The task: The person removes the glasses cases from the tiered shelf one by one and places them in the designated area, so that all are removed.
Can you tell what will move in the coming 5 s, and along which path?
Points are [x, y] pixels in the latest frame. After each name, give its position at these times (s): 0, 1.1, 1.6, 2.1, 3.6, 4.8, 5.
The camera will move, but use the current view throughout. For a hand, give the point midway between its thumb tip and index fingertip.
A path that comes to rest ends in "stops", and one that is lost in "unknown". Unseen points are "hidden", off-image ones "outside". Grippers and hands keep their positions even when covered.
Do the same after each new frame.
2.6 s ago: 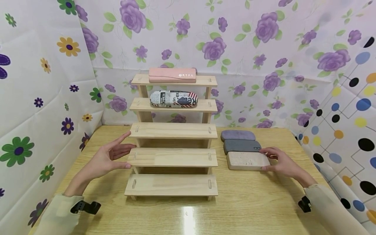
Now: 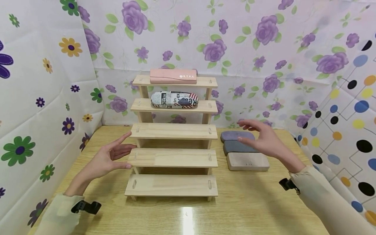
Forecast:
newspaper-print glasses case: [175, 100] [175, 100] [174, 99] [175, 100] [178, 102] [193, 107] [199, 109]
right hand: [235, 130] [194, 103] [188, 100] [186, 100] [188, 102] [203, 106] [210, 109]

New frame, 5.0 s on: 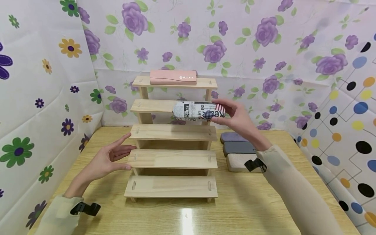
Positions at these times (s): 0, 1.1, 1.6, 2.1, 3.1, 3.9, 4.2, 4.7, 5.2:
newspaper-print glasses case: [199, 110] [251, 152] [264, 169] [259, 178] [254, 180] stops
right hand: [209, 110] [262, 150] [272, 165] [266, 174] [260, 177] stops

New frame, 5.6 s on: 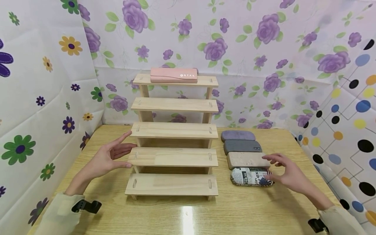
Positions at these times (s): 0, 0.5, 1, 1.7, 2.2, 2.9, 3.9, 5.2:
pink glasses case: [174, 75] [174, 75] [174, 75] [174, 75] [174, 75] [176, 76] [180, 75] [211, 100]
right hand: [258, 165] [242, 132] [217, 99] [195, 77] [188, 76] [190, 78] [195, 75] [227, 102]

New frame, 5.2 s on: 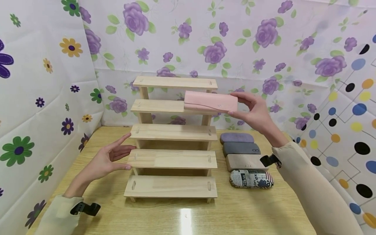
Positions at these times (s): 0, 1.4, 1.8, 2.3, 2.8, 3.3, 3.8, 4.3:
pink glasses case: [211, 102] [258, 139] [270, 146] [285, 156] [292, 166] [295, 175] [282, 183] [270, 193]
right hand: [227, 104] [273, 142] [284, 150] [297, 158] [304, 167] [307, 176] [295, 183] [283, 190]

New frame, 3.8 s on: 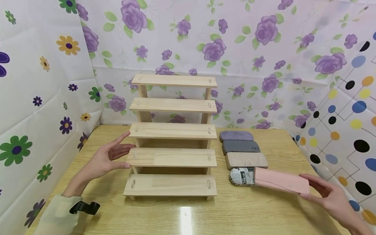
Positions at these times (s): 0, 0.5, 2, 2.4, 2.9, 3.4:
pink glasses case: [281, 181] [269, 191] [262, 194] stops
right hand: [295, 181] [282, 188] [272, 191] stops

